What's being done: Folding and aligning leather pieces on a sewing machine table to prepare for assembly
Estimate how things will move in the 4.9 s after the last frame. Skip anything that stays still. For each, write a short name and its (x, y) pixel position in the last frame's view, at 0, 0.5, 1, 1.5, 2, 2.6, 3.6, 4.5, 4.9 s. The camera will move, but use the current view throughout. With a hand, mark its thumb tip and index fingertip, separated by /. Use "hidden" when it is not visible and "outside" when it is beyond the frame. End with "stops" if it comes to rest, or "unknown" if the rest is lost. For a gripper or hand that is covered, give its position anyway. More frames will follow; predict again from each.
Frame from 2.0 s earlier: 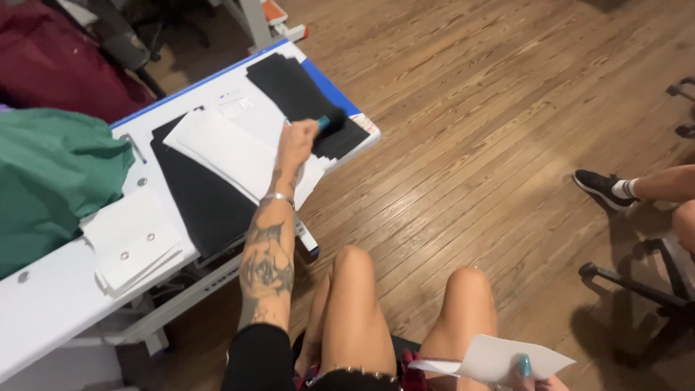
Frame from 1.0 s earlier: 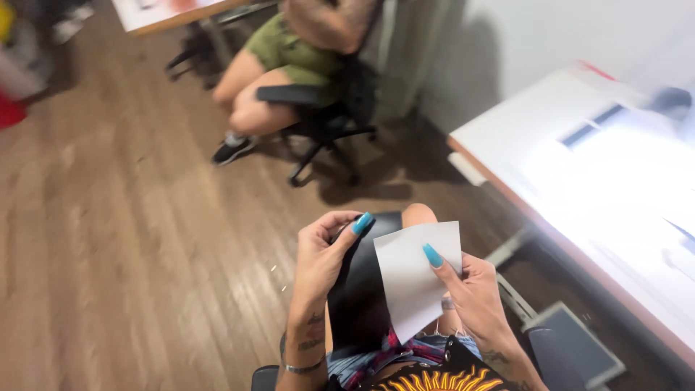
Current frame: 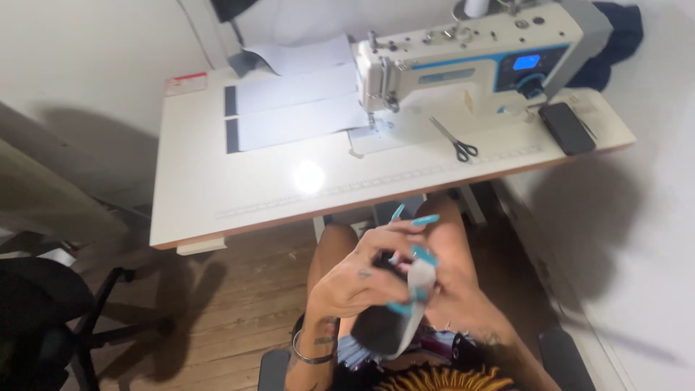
white leather piece: (415, 299) (455, 246) (463, 231) (449, 215) (446, 222) (423, 227) (418, 232) (422, 228) (422, 227)
black leather piece: (380, 320) (435, 203) (424, 205) (410, 207) hidden hidden (387, 221) hidden hidden
left hand: (389, 302)/(404, 308) (395, 196)/(441, 190) (441, 209)/(441, 229) (442, 205)/(445, 202) (435, 214)/(441, 217) (412, 215)/(405, 240) (406, 226)/(409, 226) (402, 218)/(406, 219) (401, 218)/(406, 219)
right hand: (402, 294)/(392, 255) (466, 242)/(481, 273) (473, 234)/(481, 271) (461, 224)/(477, 234) (469, 210)/(476, 218) (449, 215)/(453, 213) (443, 220)/(447, 217) (449, 219)/(454, 214) (449, 217)/(452, 213)

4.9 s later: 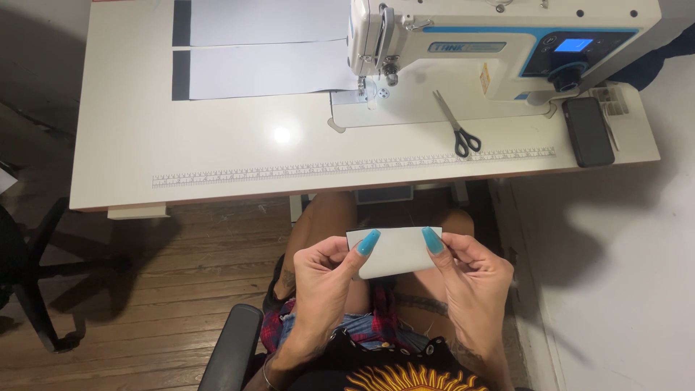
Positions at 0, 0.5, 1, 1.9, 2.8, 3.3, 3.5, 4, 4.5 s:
white leather piece: (394, 251) (393, 253) (396, 260) (417, 254) (277, 133) (279, 125) (293, 116) (283, 110) (283, 108)
black leather piece: hidden hidden hidden (281, 374) (171, 122) (175, 123) (178, 116) (186, 98) (185, 96)
left hand: (370, 242)/(376, 238) (369, 243)/(376, 242) (370, 255)/(374, 251) (302, 326)/(310, 311) (197, 117)/(178, 99) (201, 111)/(174, 91) (247, 120)/(226, 73) (317, 139)/(330, 110) (310, 140)/(326, 102)
right hand: (429, 243)/(434, 234) (428, 244)/(432, 237) (433, 252)/(434, 235) (527, 184)/(528, 177) (367, 124)/(382, 107) (372, 121)/(386, 106) (371, 119)/(386, 105) (369, 109)/(387, 100) (367, 106)/(392, 100)

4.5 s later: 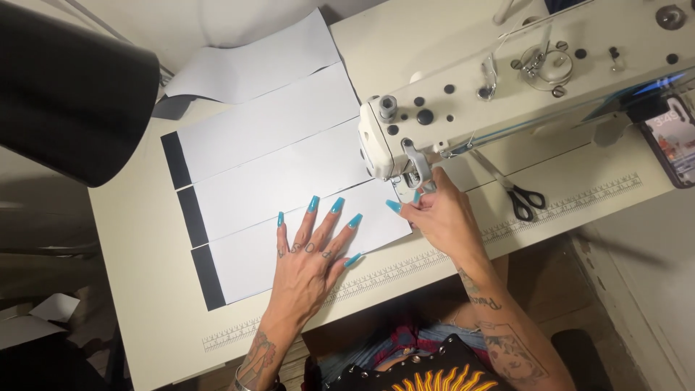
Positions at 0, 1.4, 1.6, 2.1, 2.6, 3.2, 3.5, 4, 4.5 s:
white leather piece: (309, 239) (307, 242) (304, 247) (308, 260) (311, 272) (316, 265) stops
black leather piece: (207, 277) (204, 283) (201, 291) (207, 308) (213, 327) (213, 321) stops
left hand: (347, 258)/(354, 219) (356, 259)/(357, 221) (361, 261)/(359, 223) (360, 265)/(360, 235) (366, 275)/(362, 243) (358, 274)/(359, 241) (358, 271)/(360, 238) stops
right hand: (400, 205)/(425, 187) (405, 207)/(419, 190) (419, 214)/(436, 197) (508, 204)/(516, 199) (564, 187)/(592, 182) (589, 193)/(604, 185) (592, 195)/(616, 188) (584, 188)/(613, 179) (590, 191)/(616, 176)

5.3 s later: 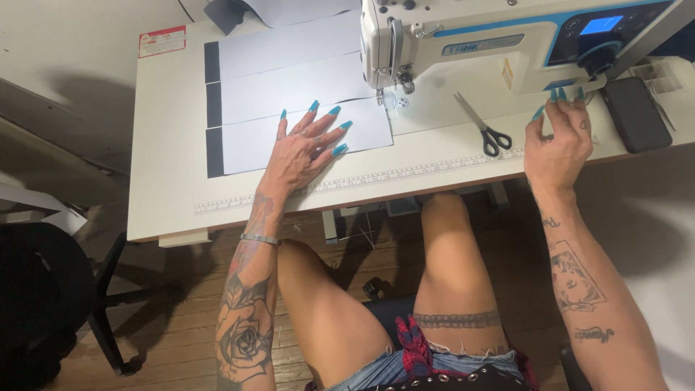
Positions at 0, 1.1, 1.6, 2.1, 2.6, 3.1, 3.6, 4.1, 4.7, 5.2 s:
white leather piece: (304, 137) (304, 127) (301, 121) (300, 112) (300, 109) (296, 104) (295, 97) stops
black leather piece: (215, 152) (215, 145) (214, 136) (213, 128) (213, 125) (212, 120) (213, 114) stops
left hand: (340, 149)/(348, 127) (335, 140)/(346, 121) (332, 133)/(342, 117) (326, 124)/(341, 108) (329, 118)/(340, 102) (331, 112)/(339, 96) (328, 105)/(338, 91) (327, 106)/(338, 91) (329, 105)/(340, 90) (333, 97)/(338, 81)
right hand: (544, 117)/(549, 101) (547, 115)/(562, 88) (545, 115)/(561, 88) (544, 113)/(559, 85) (544, 115)/(559, 85) (544, 115)/(558, 86) (545, 113)/(558, 83) (545, 118)/(548, 101) (545, 114)/(561, 87) (551, 116)/(563, 89)

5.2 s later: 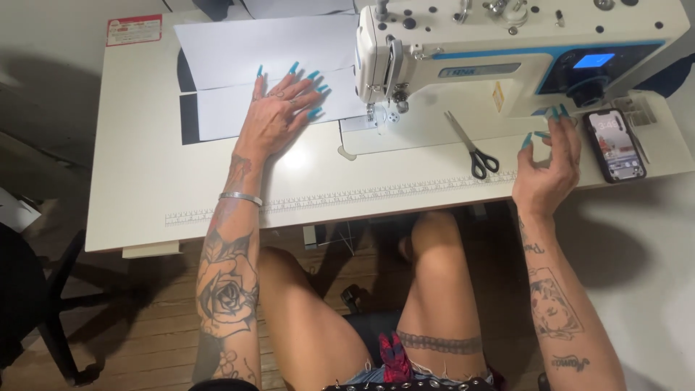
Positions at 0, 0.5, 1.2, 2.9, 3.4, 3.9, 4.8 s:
left hand: (320, 109)/(326, 92) (291, 171)/(283, 148) outside outside outside unknown
right hand: (537, 144)/(551, 120) (533, 150)/(558, 129) outside unknown

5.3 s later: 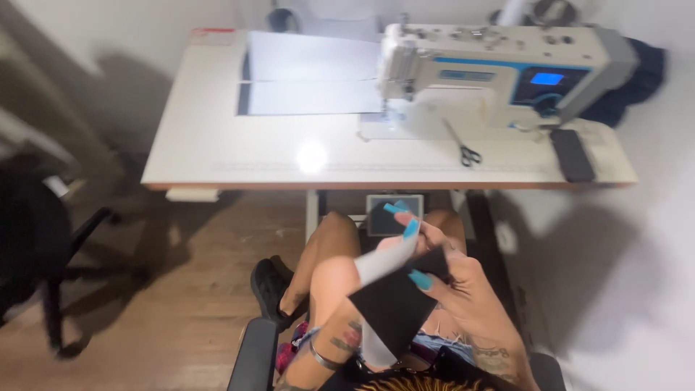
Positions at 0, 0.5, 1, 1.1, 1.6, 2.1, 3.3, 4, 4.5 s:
white leather piece: (386, 258) (423, 251) (435, 203) (439, 203) (402, 199) (388, 202) (402, 219) (445, 231) (431, 229)
black leather piece: (400, 304) (473, 243) (445, 230) (440, 225) (422, 216) (405, 217) (417, 216) (407, 245) (433, 201)
left hand: (375, 237)/(381, 262) (428, 209)/(451, 233) (409, 206)/(430, 214) (408, 208)/(427, 212) (412, 211)/(416, 220) (384, 213)/(387, 222) (384, 219)/(391, 218) (436, 227)/(432, 217) (419, 215)/(415, 210)
right hand: (415, 269)/(398, 270) (485, 235)/(513, 265) (458, 234)/(465, 252) (449, 229)/(446, 235) (452, 211)/(459, 202) (430, 216)/(432, 210) (443, 207)/(439, 218) (450, 231)/(455, 229) (454, 221)/(456, 221)

